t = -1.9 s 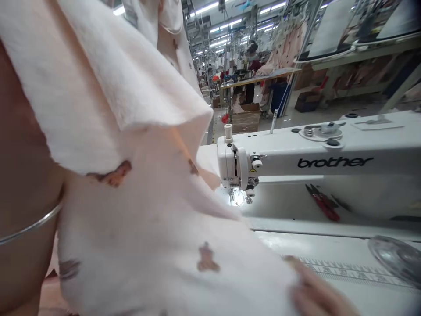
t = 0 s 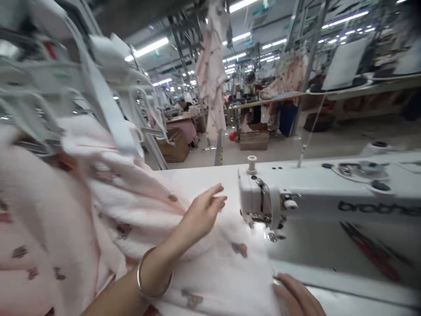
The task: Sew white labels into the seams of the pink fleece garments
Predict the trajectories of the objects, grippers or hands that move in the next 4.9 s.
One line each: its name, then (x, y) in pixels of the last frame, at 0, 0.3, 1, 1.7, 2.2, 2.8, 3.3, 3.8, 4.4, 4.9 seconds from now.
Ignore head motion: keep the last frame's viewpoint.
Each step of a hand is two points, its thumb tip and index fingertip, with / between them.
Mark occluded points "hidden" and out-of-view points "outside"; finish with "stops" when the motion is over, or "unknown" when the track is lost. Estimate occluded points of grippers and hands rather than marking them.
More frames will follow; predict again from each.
pink fleece garment with bear print: hidden hidden (141, 222) (160, 221) (162, 220) (174, 223) stops
small white label: hidden hidden (259, 259) (239, 230) (239, 235) (256, 247) stops
left hand: (220, 195)/(224, 185) (170, 142)/(165, 142) (265, 272)/(257, 276) (241, 230)/(238, 234) (236, 227)/(236, 231) (254, 243)/(250, 247) (252, 243)/(250, 248) (243, 248)/(248, 237) (242, 278)/(257, 256) (242, 277)/(260, 256)

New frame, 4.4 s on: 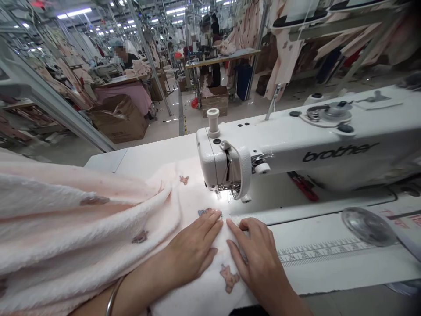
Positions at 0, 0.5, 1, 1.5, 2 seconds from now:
pink fleece garment with bear print: (117, 228) (118, 227) (120, 220) (119, 221) (124, 218)
small white label: (222, 217) (223, 215) (220, 203) (217, 201) (219, 199)
left hand: (214, 248)/(225, 223) (213, 247)/(228, 223) (212, 234)/(221, 211) (209, 229)/(221, 208) (208, 227)/(220, 208)
right hand: (235, 239)/(229, 221) (236, 241)/(229, 224) (234, 189)/(233, 184) (243, 218)/(221, 204) (244, 218)/(223, 203)

